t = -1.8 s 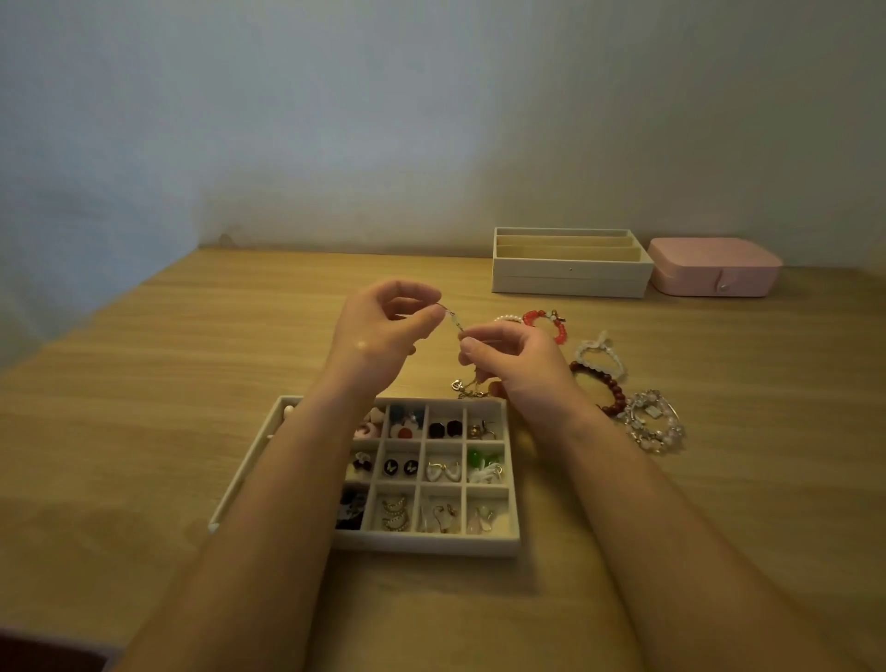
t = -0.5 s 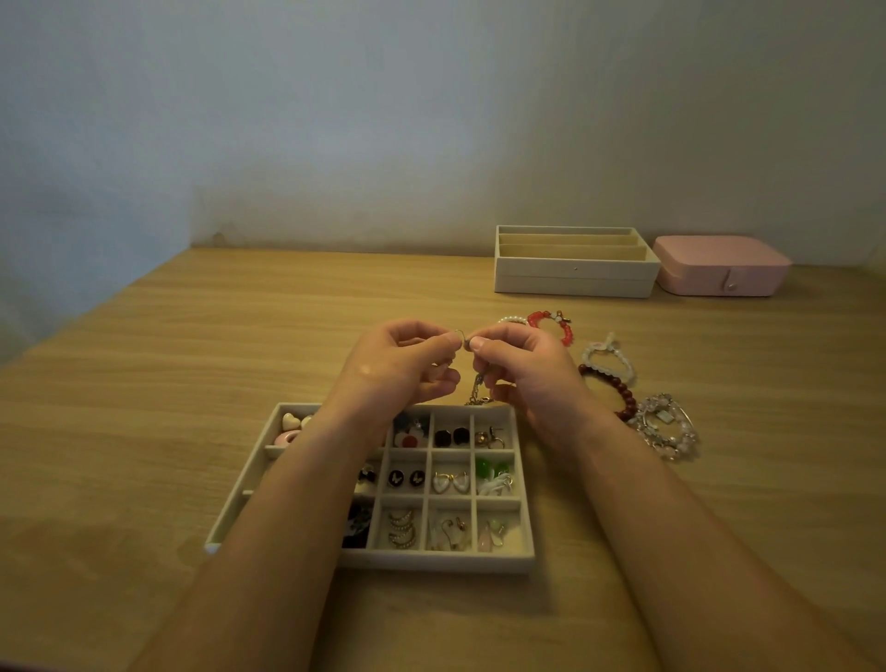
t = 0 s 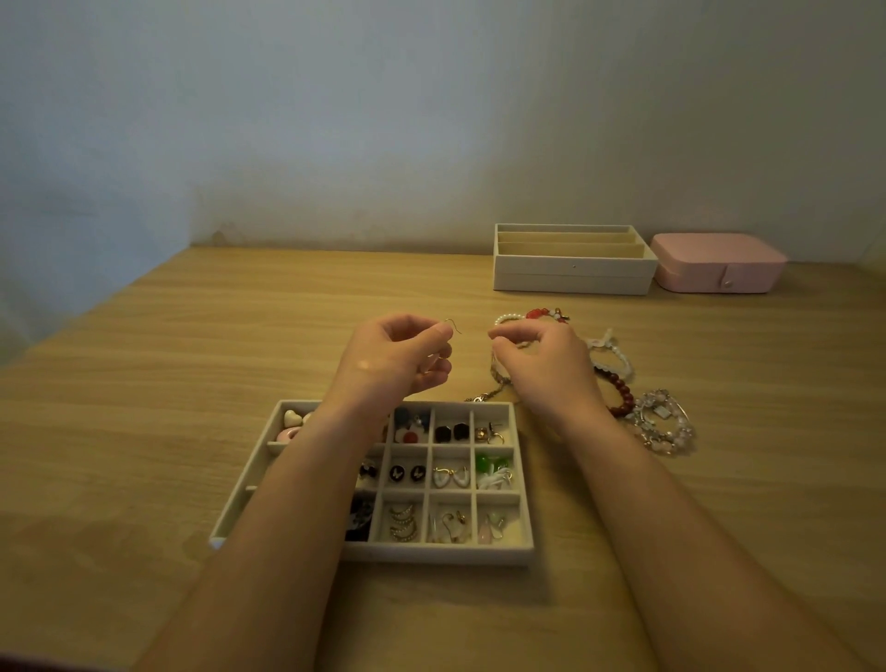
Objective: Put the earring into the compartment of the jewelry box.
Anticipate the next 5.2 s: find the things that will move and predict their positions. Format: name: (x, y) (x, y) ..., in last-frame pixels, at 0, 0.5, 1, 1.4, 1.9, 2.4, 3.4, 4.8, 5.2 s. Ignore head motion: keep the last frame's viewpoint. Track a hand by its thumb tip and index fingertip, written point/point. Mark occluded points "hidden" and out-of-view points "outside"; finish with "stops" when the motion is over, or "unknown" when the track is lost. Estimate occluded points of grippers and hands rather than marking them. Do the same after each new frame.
small silver hook earring: (454, 328) (468, 337) (488, 450) (514, 490) (503, 503) (496, 517) hidden hidden hidden
white grid jewelry tray with earrings: (383, 478) (383, 478) (383, 478) (383, 478) (383, 478) (383, 478) (383, 478) (298, 393) (284, 366)
left hand: (453, 326)/(453, 334) (469, 340)/(471, 343) (477, 483)/(475, 464) (496, 511)/(488, 501) (492, 517)/(509, 510) (469, 501)/(498, 514) (462, 493)/(504, 506) (323, 417)/(324, 413) (362, 336)/(362, 338)
right hand: (497, 335)/(485, 328) (476, 331)/(467, 330) (502, 423)/(501, 432) (520, 461)/(525, 474) (500, 494)/(502, 504) (489, 496)/(492, 501) (517, 494)/(494, 524) (406, 407)/(401, 410) (440, 336)/(449, 315)

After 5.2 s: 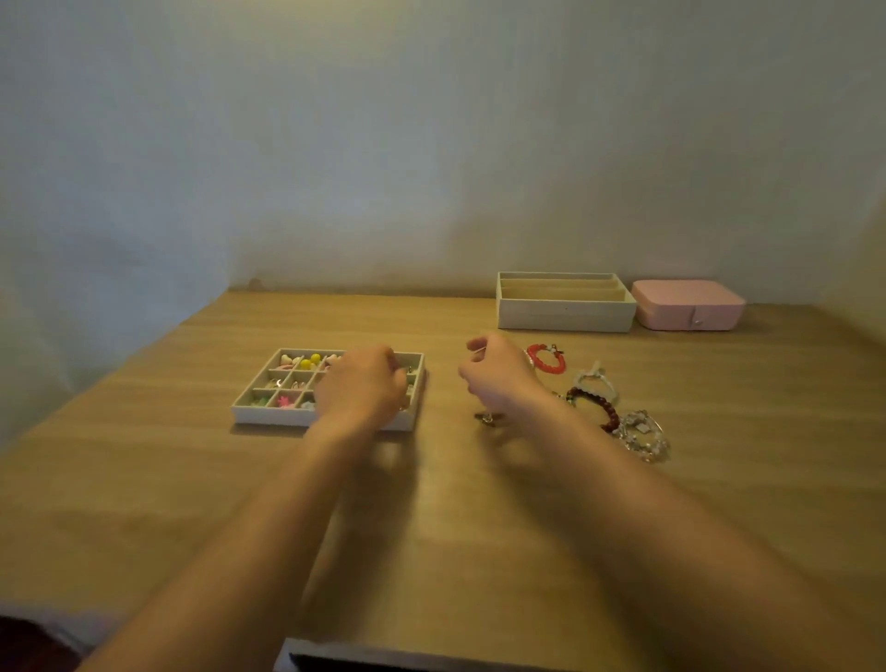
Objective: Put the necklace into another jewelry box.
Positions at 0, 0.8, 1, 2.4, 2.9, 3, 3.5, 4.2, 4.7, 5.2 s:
white tray with three long slots: (563, 292) (568, 289) (567, 285) (504, 505) (503, 507) (505, 509) (519, 513) stops
left hand: (399, 362)/(397, 364) (510, 280)/(498, 293) (507, 288)/(516, 292) (393, 458)/(377, 473) (404, 469)/(413, 460) (403, 473)/(415, 465) (416, 480)/(426, 469) (430, 468)/(423, 456) (486, 382)/(496, 382) (501, 399)/(508, 396)
right hand: (461, 362)/(468, 346) (607, 298)/(640, 283) (605, 294)/(637, 281) (612, 430)/(626, 459) (590, 487)/(581, 477) (592, 488)/(585, 480) (608, 490)/(600, 483) (577, 436)/(587, 450) (527, 385)/(518, 386) (503, 404)/(511, 404)

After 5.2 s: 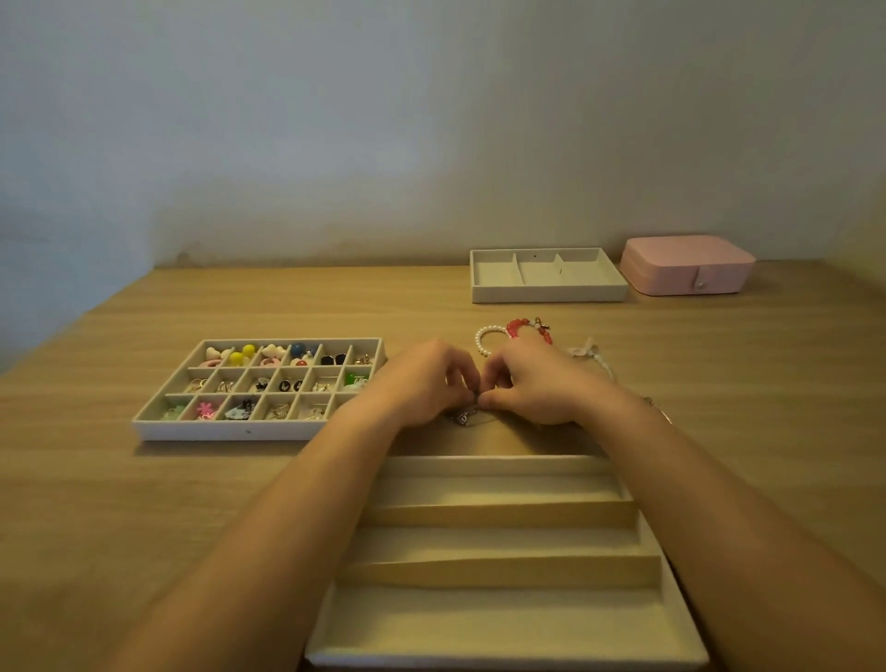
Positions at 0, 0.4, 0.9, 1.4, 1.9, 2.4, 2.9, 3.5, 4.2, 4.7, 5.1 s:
thin chain necklace with round pendant: (476, 400) (479, 386) (471, 355) (475, 364) (461, 364) (471, 383) (461, 364) (458, 365) (457, 377) (444, 363) (473, 336)
left hand: (472, 395)/(480, 392) (466, 382)/(471, 381) (443, 336)/(447, 335) (440, 315)/(443, 309) (459, 319)/(479, 299) (435, 310)/(464, 302) (410, 303)/(423, 284) (430, 323)/(440, 322) (404, 175)/(427, 239) (337, 190)/(383, 232) (381, 141)/(453, 202)
right hand: (475, 401)/(484, 401) (470, 366)/(473, 371) (496, 334)/(495, 328) (503, 352)/(485, 356) (485, 354)/(461, 353) (543, 296)/(544, 317) (586, 273)/(566, 270) (481, 219)/(449, 227) (416, 174)/(414, 211) (477, 110)/(465, 171) (450, 101)/(412, 169)

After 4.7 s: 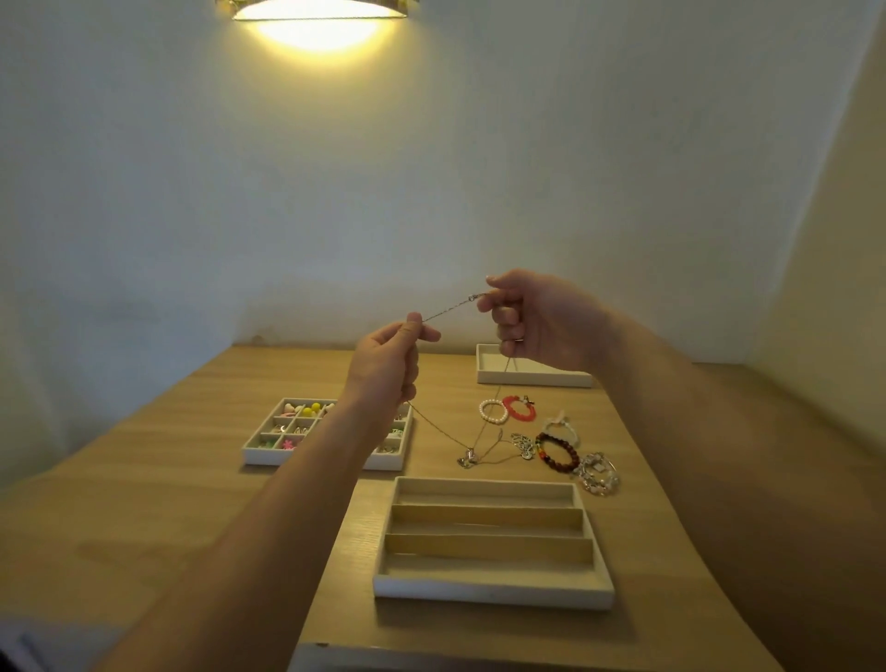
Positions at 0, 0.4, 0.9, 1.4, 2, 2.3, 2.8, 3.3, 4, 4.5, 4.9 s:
thin chain necklace with round pendant: (465, 402) (480, 388) (449, 390) (460, 347) (434, 381) (447, 416) (462, 449) (472, 491) (476, 501) stops
left hand: (418, 316)/(438, 336) (442, 299)/(472, 325) (472, 291)/(466, 327) (438, 256)/(436, 281) (371, 307)/(375, 325) (372, 362)/(375, 377) (372, 418)/(378, 430) (395, 445)/(391, 439) (434, 447)/(435, 441) (432, 468)/(435, 461) (415, 482)/(423, 484)
right hand: (485, 287)/(478, 312) (473, 284)/(455, 311) (486, 297)/(492, 338) (457, 417)/(478, 403) (503, 438)/(489, 438) (527, 456)/(520, 458) (555, 473)/(545, 468) (555, 487)/(550, 486) (564, 496)/(553, 488) (567, 476)/(551, 490) (560, 475)/(548, 492)

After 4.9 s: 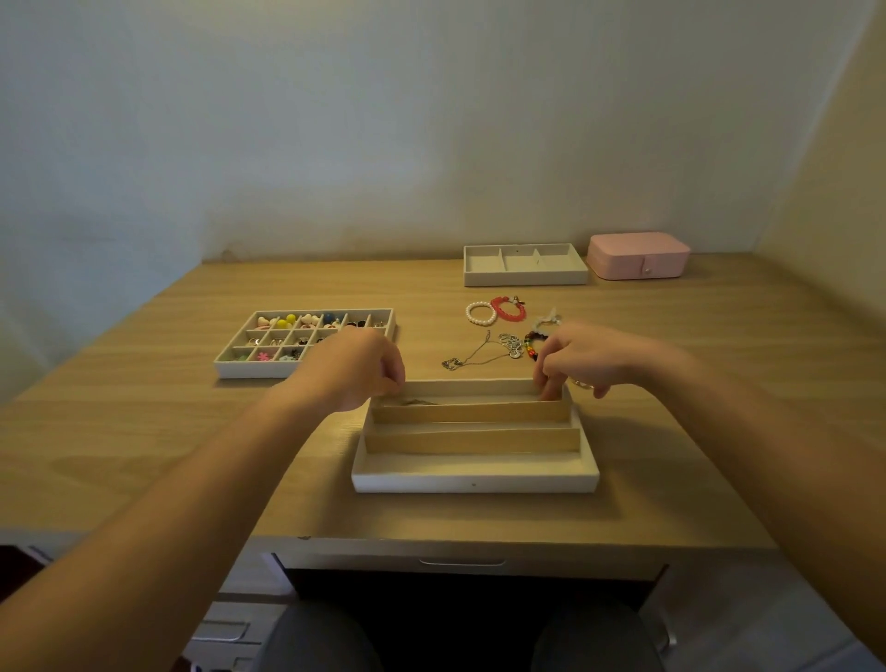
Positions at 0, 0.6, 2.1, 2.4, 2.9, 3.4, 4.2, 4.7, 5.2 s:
thin silver chain necklace: (475, 356) (475, 356) (475, 356) (475, 356) (474, 356) (471, 342) (457, 303) (451, 288) (464, 279)
left hand: (395, 384)/(404, 385) (398, 366)/(411, 373) (405, 348)/(418, 355) (443, 348)/(450, 342) (468, 357)/(461, 356) (460, 334)/(464, 344) (409, 262)/(407, 270) (396, 239)/(394, 247) (419, 201)/(435, 209)
right hand: (548, 369)/(535, 386) (542, 366)/(535, 388) (529, 339)/(528, 358) (509, 332)/(494, 337) (471, 348)/(467, 345) (463, 329)/(467, 334) (505, 255)/(497, 269) (495, 336)/(483, 327) (499, 337)/(486, 307)

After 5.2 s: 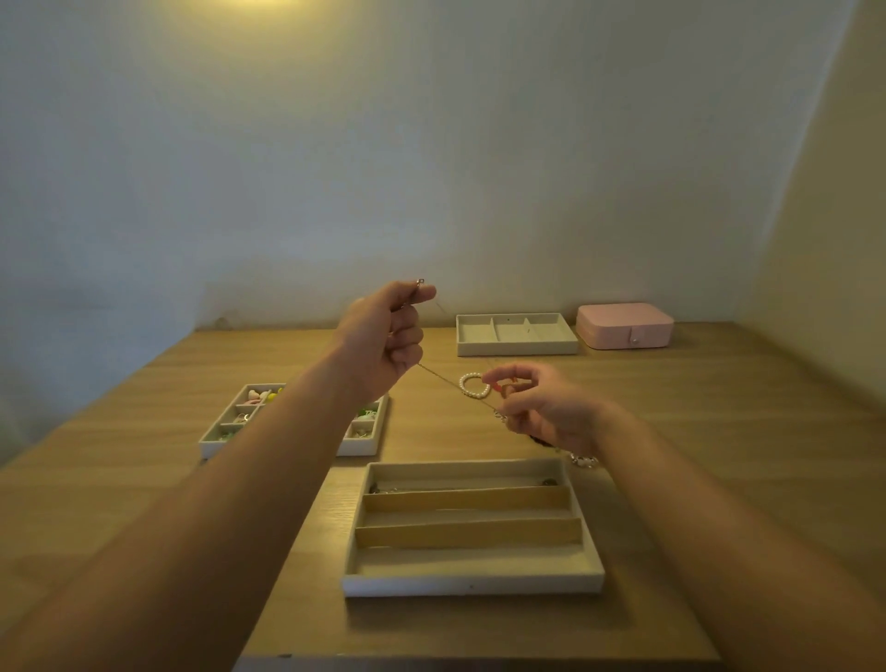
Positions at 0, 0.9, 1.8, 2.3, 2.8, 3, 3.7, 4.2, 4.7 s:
thin silver chain necklace: (460, 363) (426, 395) (442, 429) (449, 482) (458, 495) (458, 494) (458, 455) (447, 459) (449, 405)
left hand: (415, 288)/(431, 296) (340, 366)/(343, 384) (347, 413)/(345, 413) (352, 457)/(354, 451) (367, 455)/(370, 448) (365, 450)/(369, 443) (356, 462)/(360, 459) (451, 401)/(442, 383) (411, 418)/(424, 420)
right hand: (495, 418)/(481, 386) (513, 416)/(505, 398) (535, 439)/(527, 429) (549, 486)/(539, 479) (555, 490)/(540, 484) (554, 482)/(538, 483) (562, 444)/(555, 440) (467, 374)/(459, 376) (513, 357)/(503, 358)

